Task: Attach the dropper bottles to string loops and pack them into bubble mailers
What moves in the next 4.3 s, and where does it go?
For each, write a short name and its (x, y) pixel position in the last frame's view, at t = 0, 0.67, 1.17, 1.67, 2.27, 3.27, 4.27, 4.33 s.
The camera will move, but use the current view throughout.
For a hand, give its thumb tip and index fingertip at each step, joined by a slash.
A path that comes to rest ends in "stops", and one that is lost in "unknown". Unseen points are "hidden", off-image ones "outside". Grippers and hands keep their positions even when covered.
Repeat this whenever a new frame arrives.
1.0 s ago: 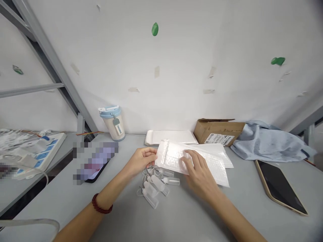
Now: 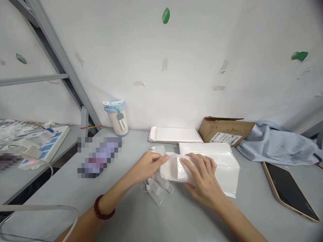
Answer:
white bubble mailer: (201, 173) (209, 175) (208, 175) (212, 174) (211, 175) stops
clear dropper bottle with loop: (158, 149) (160, 148) (171, 159) hidden hidden hidden hidden hidden
clear dropper bottle with loop: hidden hidden hidden (160, 150) (158, 151) (174, 165) hidden hidden
clear dropper bottle with loop: hidden hidden hidden (163, 162) (163, 162) hidden (164, 162) (163, 155)
left hand: (168, 157)/(161, 169) (158, 152)/(162, 145) (167, 154)/(168, 155) (154, 147)/(157, 147) (151, 151)/(151, 154) (169, 165)/(175, 166) (166, 168)/(170, 162) (166, 160)/(167, 154)
right hand: (190, 175)/(181, 160) (192, 171)/(185, 154) (189, 170)/(188, 155) (192, 168)/(190, 154) (191, 168)/(188, 154) (189, 173)/(181, 159) (191, 170)/(187, 154) (190, 170)/(187, 154)

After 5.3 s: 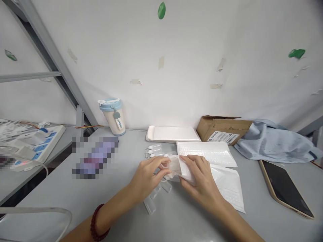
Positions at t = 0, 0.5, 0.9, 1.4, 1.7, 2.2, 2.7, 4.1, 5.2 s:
white bubble mailer: (208, 180) (205, 178) (200, 182) (187, 176) (188, 178) (188, 180) (189, 176) (205, 164) (204, 153)
left hand: (170, 169)/(172, 163) (169, 170)/(167, 158) (174, 181)/(165, 176) (170, 176)/(163, 171) (171, 192)/(173, 178) (174, 185)/(170, 176) (172, 172)/(172, 165) (174, 172)/(181, 169) (162, 139)/(163, 141)
right hand: (184, 175)/(180, 157) (185, 179)/(179, 160) (183, 187)/(173, 169) (189, 178)/(174, 161) (188, 183)/(173, 162) (189, 186)/(172, 164) (186, 178)/(171, 166) (194, 175)/(183, 170) (196, 155)/(194, 149)

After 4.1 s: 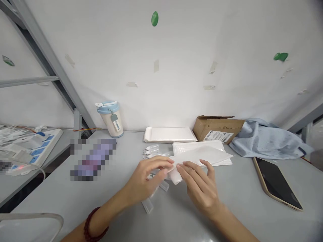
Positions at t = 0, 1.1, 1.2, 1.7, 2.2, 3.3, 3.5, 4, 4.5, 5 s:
white bubble mailer: (199, 161) (200, 153) (201, 152) (196, 151) stops
white bubble mailer: (170, 134) (171, 134) (171, 133) (174, 147) (184, 157) (193, 171) (199, 169) (204, 169) (203, 173) (200, 173)
clear dropper bottle with loop: (153, 148) (153, 148) (153, 148) (153, 148) (153, 148) (153, 148) (153, 148) (154, 148) (154, 151) (163, 156)
left hand: (169, 170)/(176, 167) (159, 140)/(160, 142) (158, 138)/(159, 142) (153, 154)/(160, 155) (155, 150)/(158, 152) (158, 158)/(155, 167) (144, 149)/(146, 150) (145, 150)/(147, 151) (144, 149)/(147, 152) (154, 155)/(155, 161)
right hand: (189, 173)/(178, 168) (192, 154)/(190, 148) (191, 154)/(191, 148) (191, 157)/(189, 149) (191, 166)/(181, 160) (182, 173)/(174, 160) (184, 169)/(179, 155) (184, 168)/(181, 154) (183, 168)/(181, 154) (180, 172)/(178, 157)

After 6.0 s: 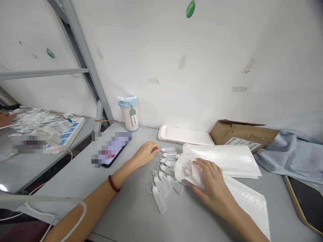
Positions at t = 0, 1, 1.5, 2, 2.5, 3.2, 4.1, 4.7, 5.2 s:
white bubble mailer: (225, 192) (231, 189) (232, 189) (233, 197) (220, 192) (214, 178) (237, 184) (268, 197) (251, 206)
clear dropper bottle with loop: (168, 150) (170, 156) (178, 157) hidden hidden hidden hidden hidden hidden
left hand: (159, 149)/(160, 152) (162, 156)/(164, 156) (169, 153)/(170, 157) (186, 174)/(191, 184) (189, 183)/(180, 180) (189, 175)/(188, 170) (185, 179)/(197, 173) (211, 186)/(208, 194) (193, 168)/(190, 172)
right hand: (196, 182)/(193, 164) (201, 177)/(199, 161) (201, 179)/(197, 161) (196, 188)/(187, 170) (197, 193)/(186, 176) (206, 186)/(188, 169) (211, 185)/(195, 171) (224, 169)/(214, 171) (216, 173)/(209, 180)

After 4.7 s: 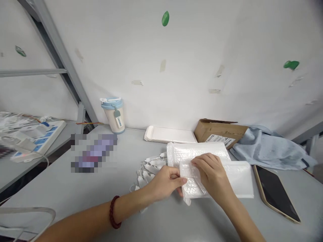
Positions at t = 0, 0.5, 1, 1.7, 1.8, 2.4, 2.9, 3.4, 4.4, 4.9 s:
white bubble mailer: (198, 152) (198, 152) (202, 156) (204, 154) (204, 154) (208, 153) stops
white bubble mailer: (216, 179) (212, 191) (210, 193) stops
white bubble mailer: (171, 134) (171, 134) (171, 134) (171, 134) (171, 134) (179, 139) (191, 155) (194, 175) (204, 168) (201, 168)
left hand: (188, 179)/(185, 187) (174, 164)/(172, 168) (179, 154)/(172, 162) (160, 138)/(159, 142) (160, 138)/(159, 142) (161, 151)/(164, 153) (155, 151)/(158, 148) (169, 174)/(167, 174) (153, 150)/(156, 151) (150, 149)/(151, 151)
right hand: (199, 162)/(191, 165) (196, 167)/(190, 175) (187, 166)/(187, 166) (207, 164)/(196, 162) (205, 162)/(196, 161) (194, 160)/(189, 150) (194, 166)/(179, 154) (181, 186)/(172, 160) (192, 166)/(188, 151) (188, 169)/(185, 153)

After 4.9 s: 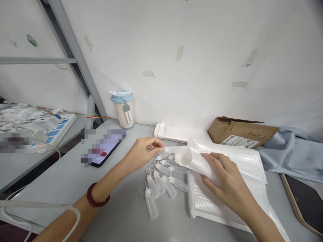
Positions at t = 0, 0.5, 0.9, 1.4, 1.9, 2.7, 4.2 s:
white bubble mailer: (222, 175) (221, 176) (222, 174) (219, 178) (227, 171) (222, 173) (206, 184)
clear dropper bottle with loop: (165, 156) (166, 157) (169, 150) (175, 159) hidden hidden hidden
clear dropper bottle with loop: hidden hidden (169, 162) (172, 160) (175, 158) (175, 155) hidden
left hand: (163, 149)/(164, 151) (161, 157)/(160, 157) (163, 154)/(163, 155) (167, 160)/(169, 161) (166, 154)/(169, 152) (164, 149)/(167, 150) (180, 172)/(174, 172)
right hand: (207, 175)/(203, 157) (206, 177)/(202, 159) (207, 176)/(202, 159) (205, 181)/(197, 162) (212, 173)/(209, 155) (207, 177)/(201, 160) (196, 190)/(179, 172)

